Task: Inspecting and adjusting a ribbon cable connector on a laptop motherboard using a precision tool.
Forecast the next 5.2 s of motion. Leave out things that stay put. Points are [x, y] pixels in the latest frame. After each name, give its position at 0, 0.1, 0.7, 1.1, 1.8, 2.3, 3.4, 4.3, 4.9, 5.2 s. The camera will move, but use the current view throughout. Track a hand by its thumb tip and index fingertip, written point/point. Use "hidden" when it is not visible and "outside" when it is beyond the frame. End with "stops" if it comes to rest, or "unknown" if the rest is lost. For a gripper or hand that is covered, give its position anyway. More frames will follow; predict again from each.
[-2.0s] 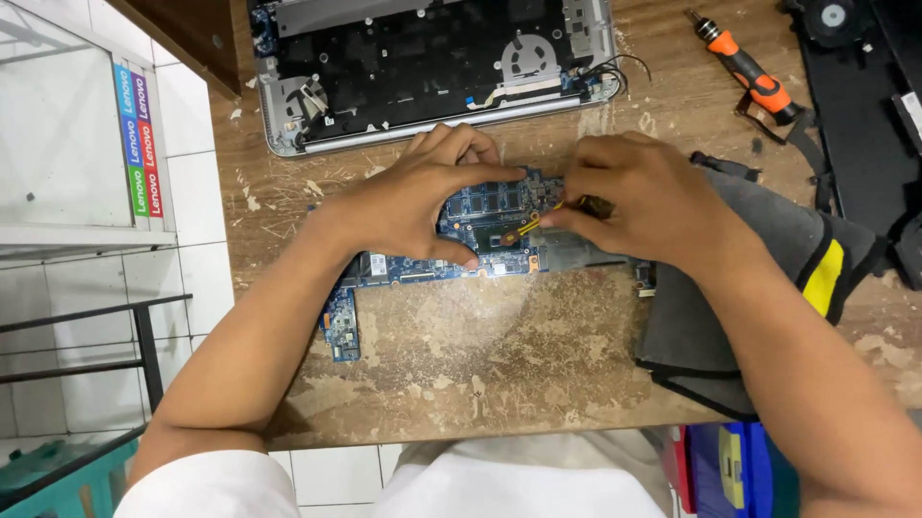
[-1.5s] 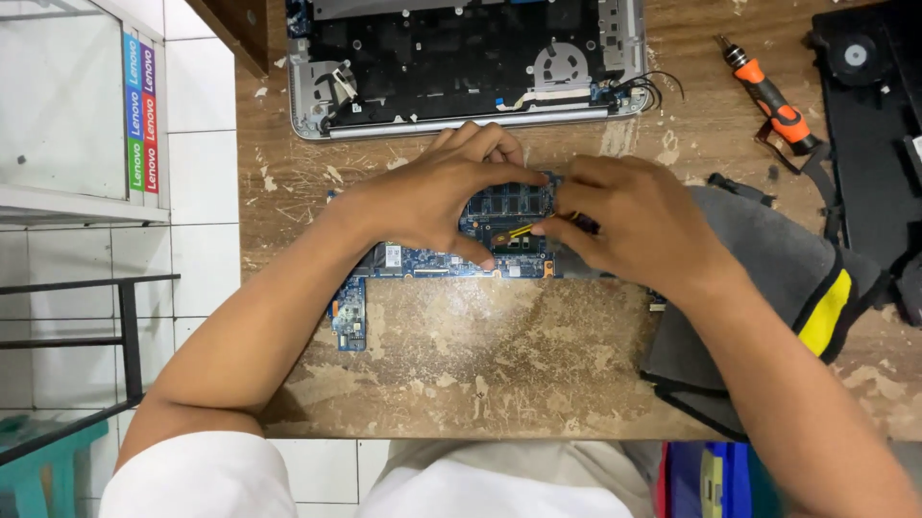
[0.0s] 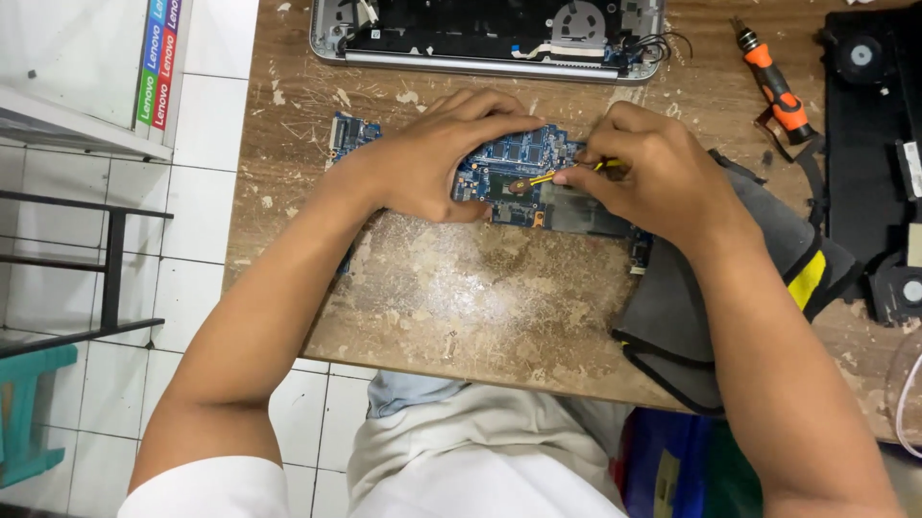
thin yellow and black precision tool: [562, 174] [559, 172] [551, 175] [555, 176] [558, 170] [557, 177] [548, 175] [552, 196] [547, 183] [555, 194]
left hand: [488, 219]/[543, 121] [486, 238]/[541, 118] [478, 232]/[519, 117] [480, 229]/[525, 113] [504, 233]/[521, 112] [505, 233]/[520, 113] [492, 230]/[505, 129] stops
right hand: [565, 178]/[584, 163] [559, 180]/[581, 165] [544, 184]/[573, 171] [548, 186]/[574, 170] [552, 177]/[589, 168] [561, 174]/[595, 174] [556, 178]/[567, 181] [560, 197]/[565, 199] [550, 184]/[561, 189] [561, 193]/[573, 194]

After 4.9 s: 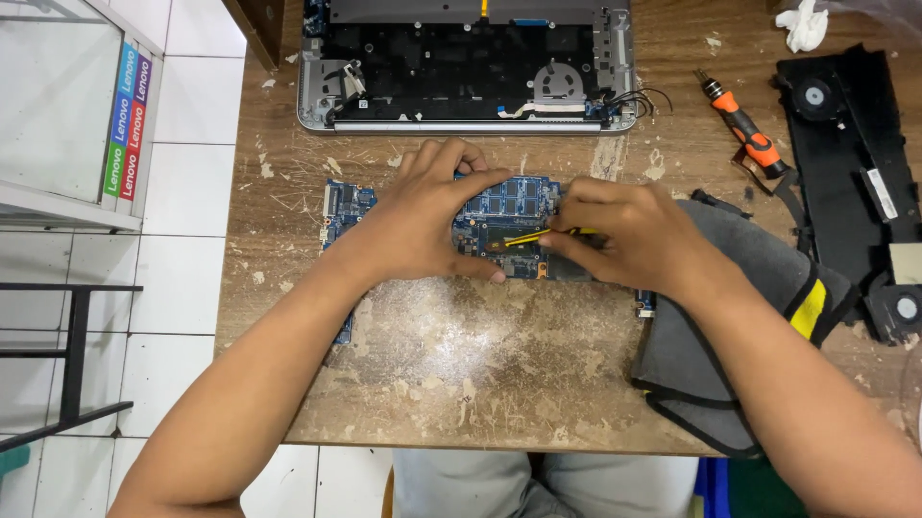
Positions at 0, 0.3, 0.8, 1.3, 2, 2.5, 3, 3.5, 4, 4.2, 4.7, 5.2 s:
thin yellow and black precision tool: [545, 235] [554, 245] [549, 245] [546, 245] [552, 235] [547, 231] [538, 247] [544, 226] [548, 232] [545, 231] [571, 226] [550, 241]
right hand: [547, 236]/[559, 240] [560, 243]/[572, 243] [558, 244]/[571, 243] [553, 243]/[568, 242] [557, 232]/[573, 235] [553, 231]/[571, 229] [542, 244]/[559, 249] [552, 224]/[567, 228] [556, 234]/[570, 233] [553, 228]/[568, 229] [579, 229]/[598, 226] [553, 243]/[573, 245]

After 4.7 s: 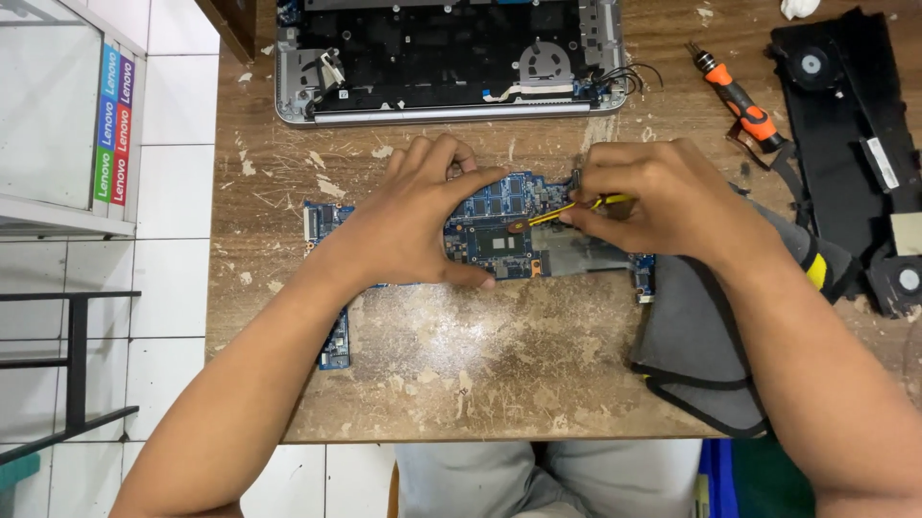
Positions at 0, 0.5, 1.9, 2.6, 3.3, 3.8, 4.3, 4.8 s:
thin yellow and black precision tool: [565, 210] [544, 227] [553, 231] [545, 228] [538, 225] [537, 239] [550, 236] [560, 222]
left hand: [491, 292]/[495, 178] [497, 296]/[496, 178] [496, 277]/[491, 187] [482, 218]/[498, 173] stops
right hand: [573, 213]/[593, 209] [547, 228]/[568, 230] [551, 231]/[577, 231] [546, 232]/[569, 227] [541, 230]/[563, 224] [537, 247]/[560, 243] [552, 243]/[574, 233] [562, 227]/[584, 220]

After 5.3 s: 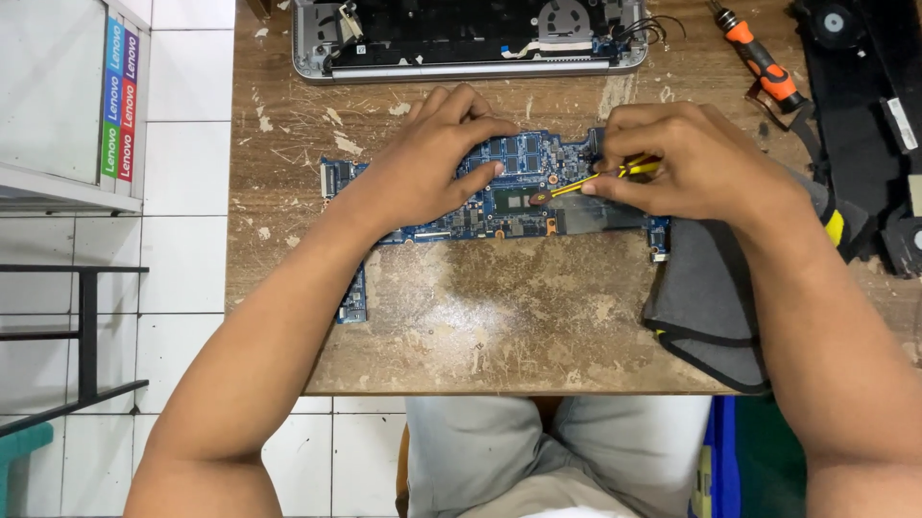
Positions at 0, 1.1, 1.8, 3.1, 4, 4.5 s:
thin yellow and black precision tool: [589, 181] [562, 182] [568, 180] [541, 180] [579, 197] [567, 206]
right hand: [590, 186]/[615, 181] [564, 187]/[585, 178] [571, 186]/[595, 181] [543, 186]/[564, 177] [582, 204]/[600, 198] [572, 215]/[591, 210]

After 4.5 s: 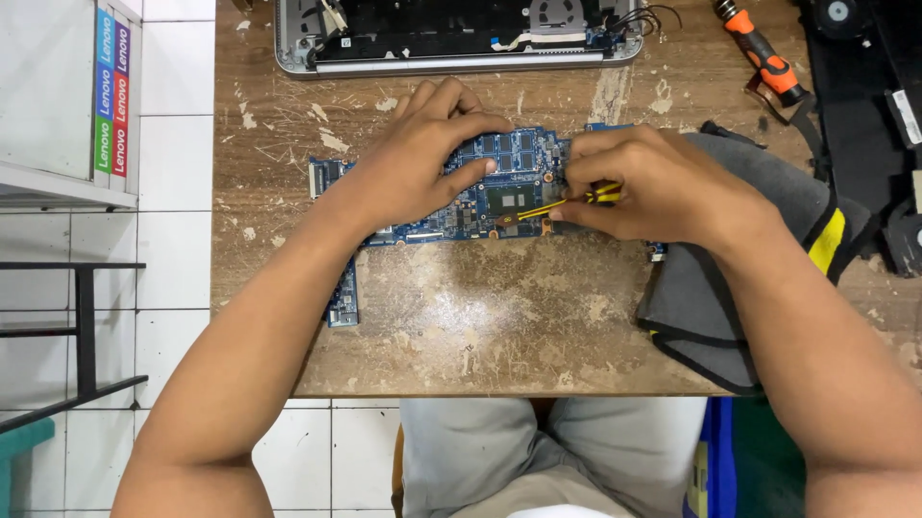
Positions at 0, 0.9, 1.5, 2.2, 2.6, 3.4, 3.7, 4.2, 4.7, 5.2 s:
thin yellow and black precision tool: [559, 204] [567, 197] [559, 190] [563, 188] [549, 178] [540, 182] [538, 176] [545, 180] [539, 172] [546, 170]
right hand: [563, 213]/[583, 208] [572, 205]/[589, 196] [561, 200]/[587, 190] [568, 198]/[587, 189] [551, 189]/[573, 179] [541, 194]/[564, 187] [541, 183]/[560, 174] [544, 190]/[569, 182] [540, 178]/[562, 171] [549, 180]/[578, 173]

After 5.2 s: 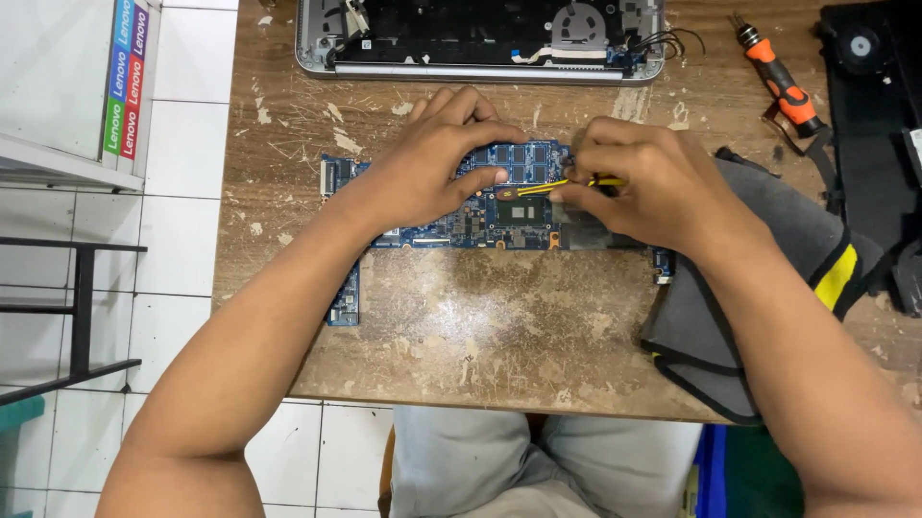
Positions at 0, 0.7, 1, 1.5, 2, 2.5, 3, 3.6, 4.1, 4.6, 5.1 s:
thin yellow and black precision tool: [559, 184] [597, 202] [602, 203] [592, 184] [538, 195] [542, 205] [553, 217] [579, 214] [597, 208] [588, 206] [577, 187]
right hand: [561, 195]/[590, 190] [594, 216]/[616, 204] [598, 219]/[623, 208] [588, 197]/[617, 190] [539, 202]/[562, 197] [542, 213]/[566, 208] [555, 223]/[571, 217] [582, 224]/[600, 219] [599, 217]/[618, 212] [586, 221]/[608, 207] [573, 193]/[598, 191]

